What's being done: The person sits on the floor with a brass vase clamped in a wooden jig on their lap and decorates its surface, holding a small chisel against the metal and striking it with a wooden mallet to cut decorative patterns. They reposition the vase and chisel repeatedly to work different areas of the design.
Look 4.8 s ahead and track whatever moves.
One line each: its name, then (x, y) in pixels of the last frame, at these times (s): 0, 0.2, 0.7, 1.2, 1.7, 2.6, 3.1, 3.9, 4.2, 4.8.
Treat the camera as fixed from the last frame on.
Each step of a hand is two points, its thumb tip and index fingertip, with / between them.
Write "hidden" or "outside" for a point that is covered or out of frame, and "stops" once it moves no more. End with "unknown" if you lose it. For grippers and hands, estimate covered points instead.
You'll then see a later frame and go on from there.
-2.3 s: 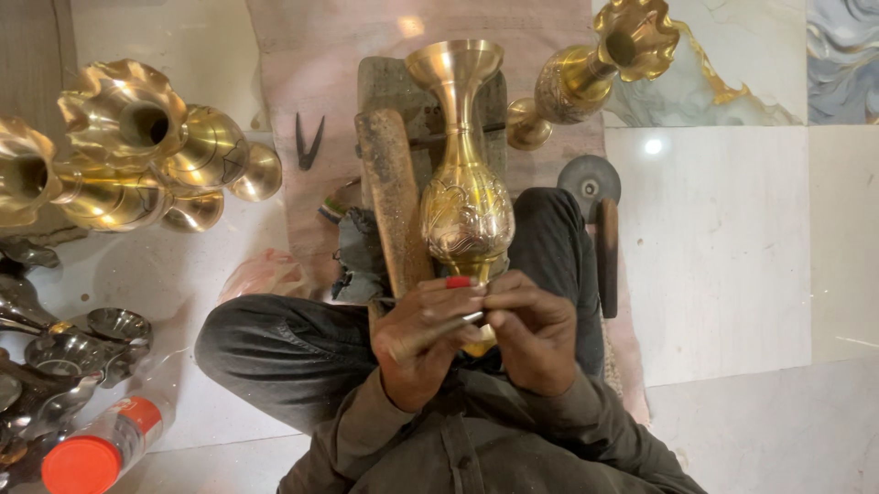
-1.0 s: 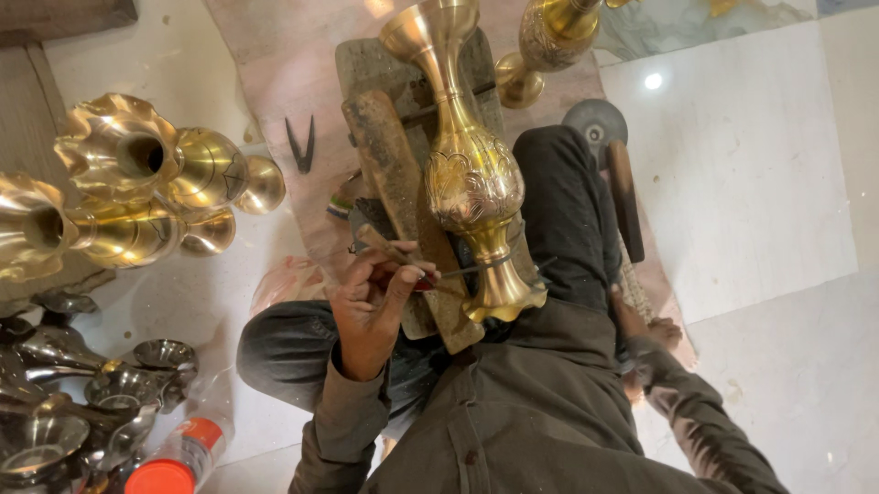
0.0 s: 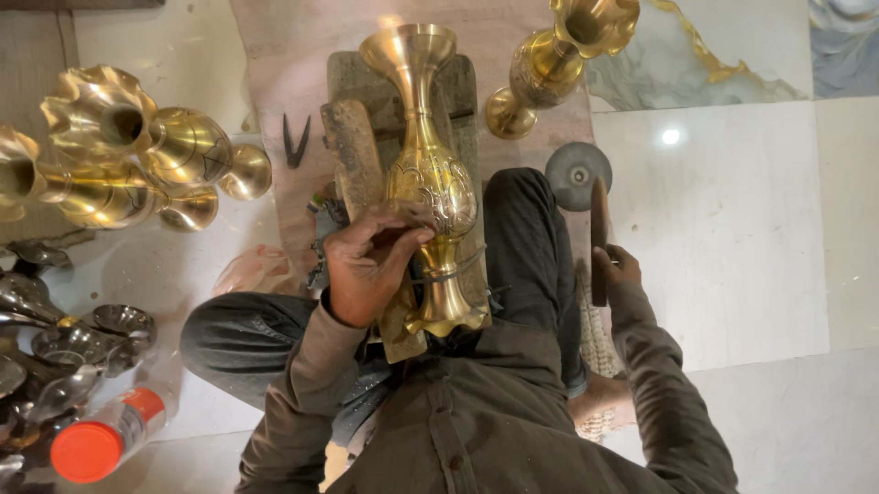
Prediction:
flat wooden mallet stick: (599, 242) (611, 211) (541, 208) (531, 200) (535, 198) (518, 218) (527, 217) (532, 217) (524, 216) (530, 210)
small metal chisel: (409, 217) (416, 216) (418, 211) (439, 213) (440, 209) hidden hidden hidden hidden hidden
left hand: (424, 232)/(419, 221) (436, 232)/(431, 215) (436, 215)/(421, 191) (441, 227)/(435, 203) (440, 224)/(434, 198) (428, 228)/(429, 212) (424, 228)/(431, 211) (430, 232)/(435, 214) (432, 233)/(438, 218) (435, 233)/(442, 211)
right hand: (585, 233)/(595, 229) (608, 230)/(592, 218) (557, 252)/(571, 197) (564, 242)/(565, 192) (594, 211)/(554, 180) (579, 216)/(535, 204) (587, 231)/(548, 206) (588, 230)/(543, 209) (581, 227)/(541, 203) (587, 220)/(540, 201)

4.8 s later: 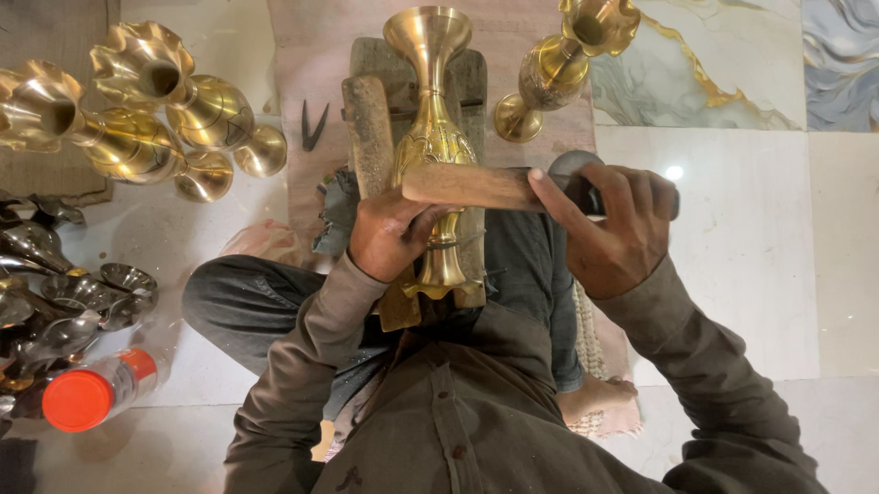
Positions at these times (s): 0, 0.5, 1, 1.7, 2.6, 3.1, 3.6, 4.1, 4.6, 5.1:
flat wooden mallet stick: (529, 189) (526, 189) (531, 193) (533, 188) (532, 187) (539, 196) (545, 196) (580, 200) (555, 203) (540, 195)
left hand: (438, 211)/(446, 188) (438, 208)/(451, 186) (442, 211)/(454, 183) (440, 210)/(458, 186) (431, 214)/(460, 188) (436, 207)/(453, 179) (439, 214)/(461, 185) (441, 210)/(460, 177) (435, 211)/(458, 184) (439, 213)/(464, 190)
right hand: (583, 204)/(538, 178) (575, 201)/(541, 177) (577, 208)/(552, 174) (577, 204)/(550, 178) (573, 207)/(580, 173) (576, 207)/(562, 183) (577, 207)/(572, 179) (583, 207)/(585, 176) (570, 213)/(582, 184) (581, 211)/(570, 183)

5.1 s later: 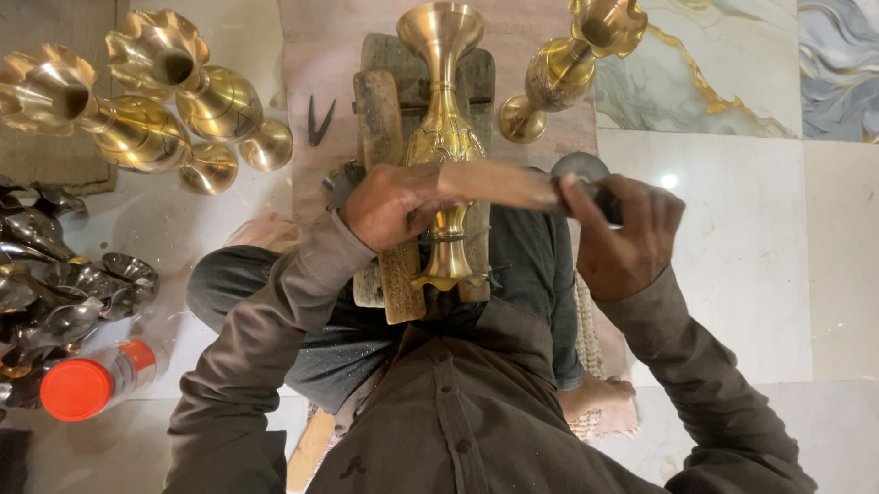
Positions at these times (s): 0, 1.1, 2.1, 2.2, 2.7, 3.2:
flat wooden mallet stick: (547, 192) (546, 199) (563, 212) (545, 202) (547, 199) (558, 207)

